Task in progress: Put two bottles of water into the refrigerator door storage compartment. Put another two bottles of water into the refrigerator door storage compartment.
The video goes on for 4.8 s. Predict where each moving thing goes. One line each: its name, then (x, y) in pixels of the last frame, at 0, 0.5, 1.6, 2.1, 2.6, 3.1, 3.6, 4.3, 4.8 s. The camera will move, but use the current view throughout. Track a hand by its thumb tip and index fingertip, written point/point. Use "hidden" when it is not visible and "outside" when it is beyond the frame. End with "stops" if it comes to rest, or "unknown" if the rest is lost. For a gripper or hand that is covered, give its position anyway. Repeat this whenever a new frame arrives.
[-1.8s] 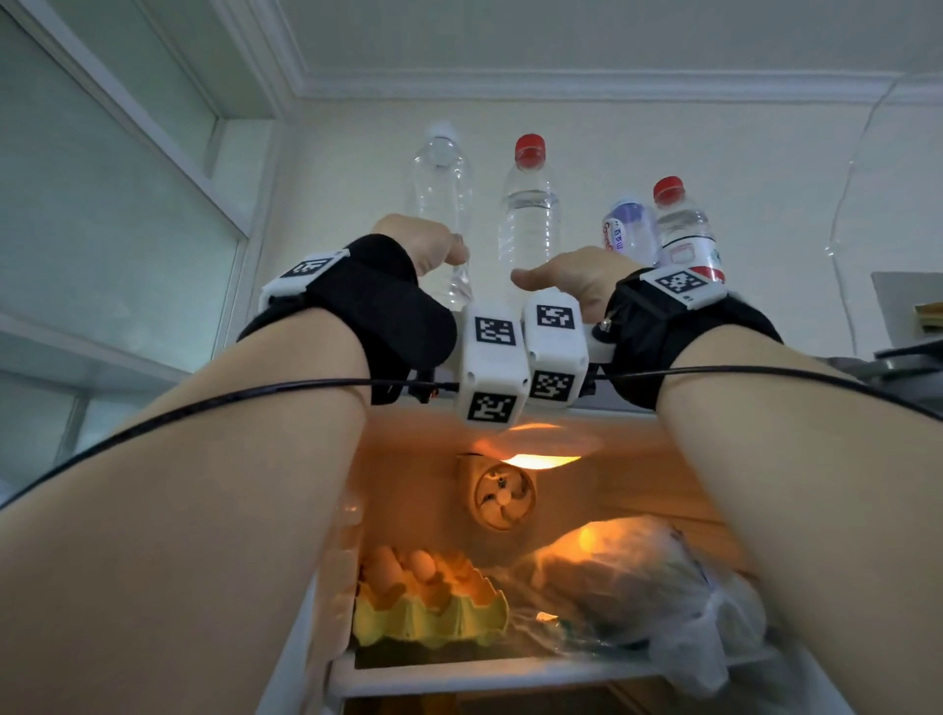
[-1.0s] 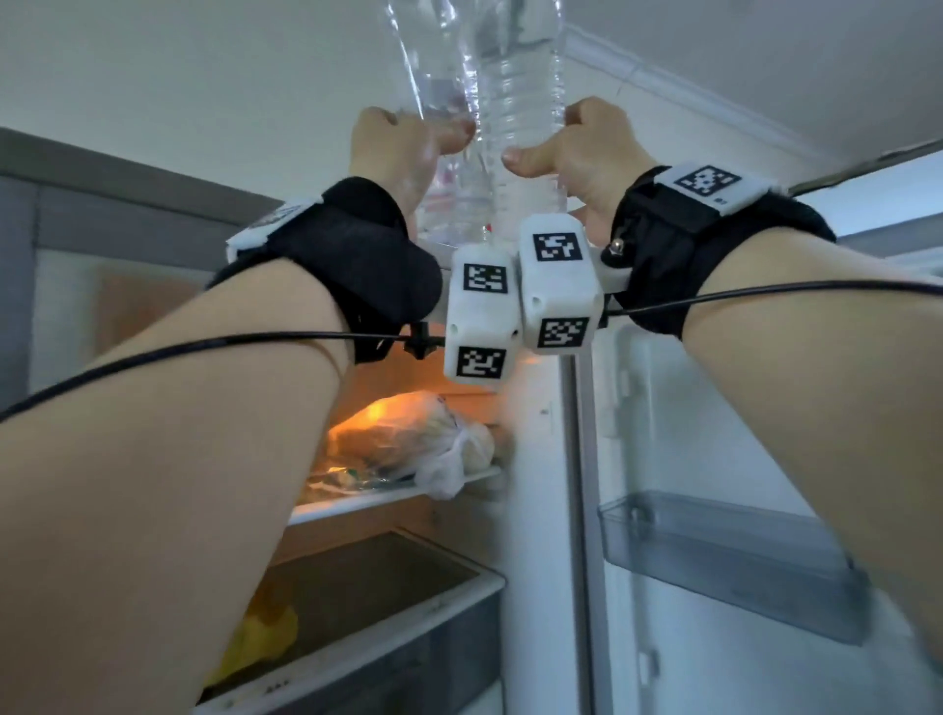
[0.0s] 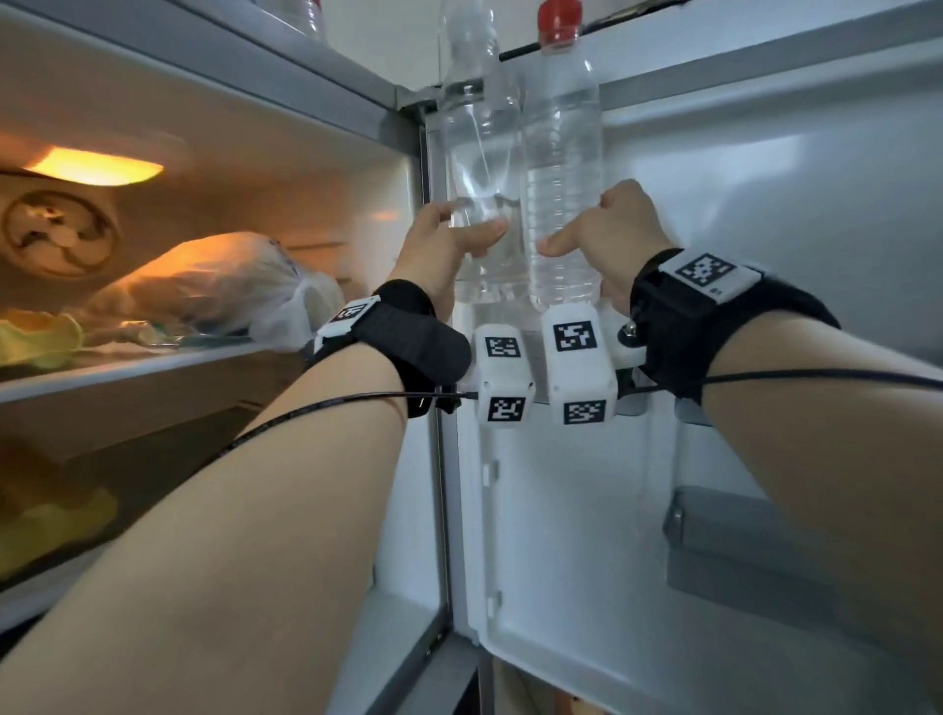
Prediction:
clear bottle with white cap: (483, 170) (497, 224) (496, 270) (501, 261) stops
ribbed clear bottle with red cap: (563, 170) (568, 242) (557, 262) (677, 240) stops
left hand: (513, 230)/(483, 212) (522, 282)/(497, 263) (487, 303)/(483, 303) (308, 127)/(304, 122) outside outside outside outside outside
right hand: (537, 248)/(588, 204) (544, 318)/(601, 273) (522, 295)/(588, 263) (475, 54)/(464, 35) (383, 91)/(377, 99) (383, 117)/(380, 109) (385, 109)/(378, 106) outside outside

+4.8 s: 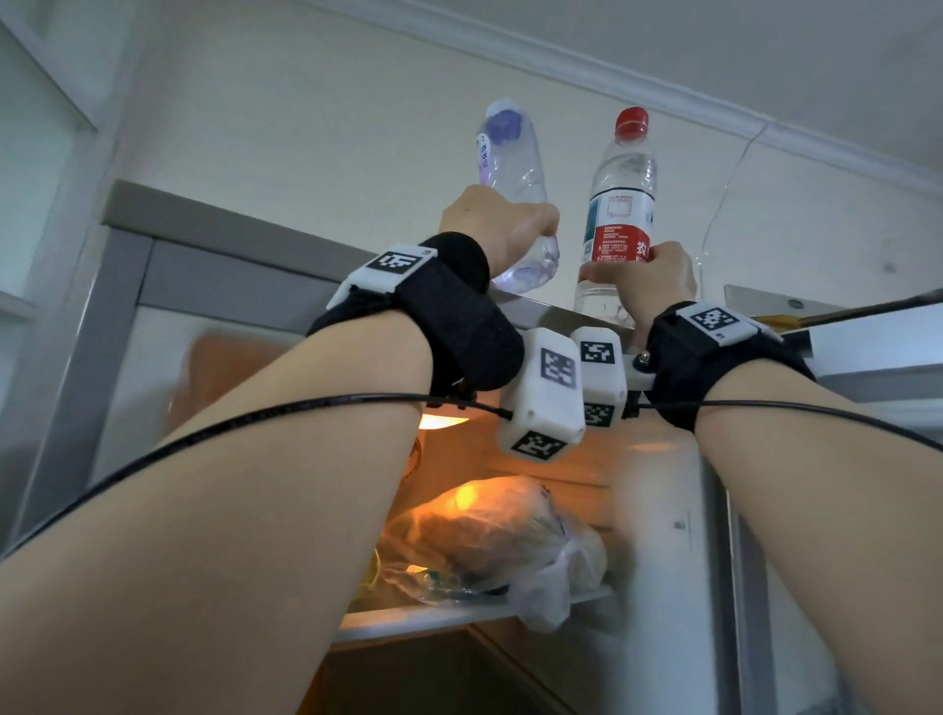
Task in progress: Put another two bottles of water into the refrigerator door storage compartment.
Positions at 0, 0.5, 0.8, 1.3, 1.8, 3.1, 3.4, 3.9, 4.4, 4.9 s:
small purple-tinted bottle: (516, 195) (549, 189) (587, 257) (929, 330) outside outside outside outside outside outside
water bottle with red label: (619, 218) (685, 190) (756, 217) outside hidden hidden hidden hidden hidden hidden
left hand: (550, 217)/(519, 233) (584, 226)/(529, 225) (626, 302)/(565, 296) outside/(907, 395) unknown
right hand: (573, 265)/(616, 262) (610, 259)/(685, 248) (675, 318)/(779, 282) outside unknown

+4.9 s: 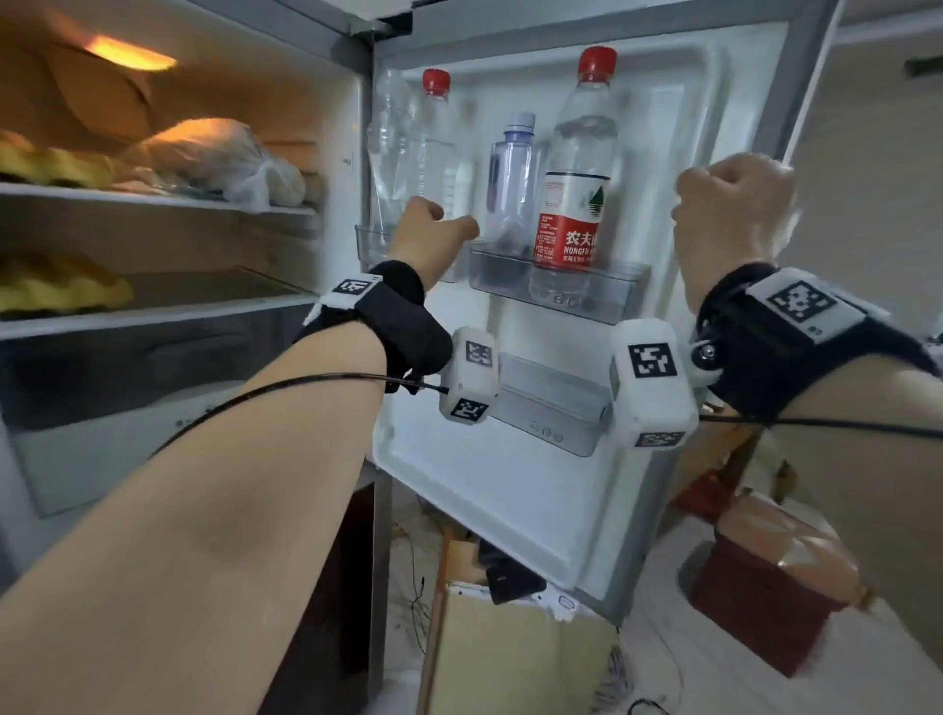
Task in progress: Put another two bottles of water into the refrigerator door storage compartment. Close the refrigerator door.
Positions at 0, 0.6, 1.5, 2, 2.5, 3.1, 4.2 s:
refrigerator door: (560, 302) (556, 319) (510, 327) (393, 315) (301, 275) (264, 257) (265, 250)
left hand: (477, 222)/(446, 213) (342, 236)/(338, 238) (283, 230)/(274, 228) (150, 241)/(145, 238) outside outside outside
right hand: (696, 191)/(691, 195) (722, 243)/(745, 273) (719, 243)/(706, 278) (521, 223)/(470, 254) (169, 181)/(195, 212) outside outside

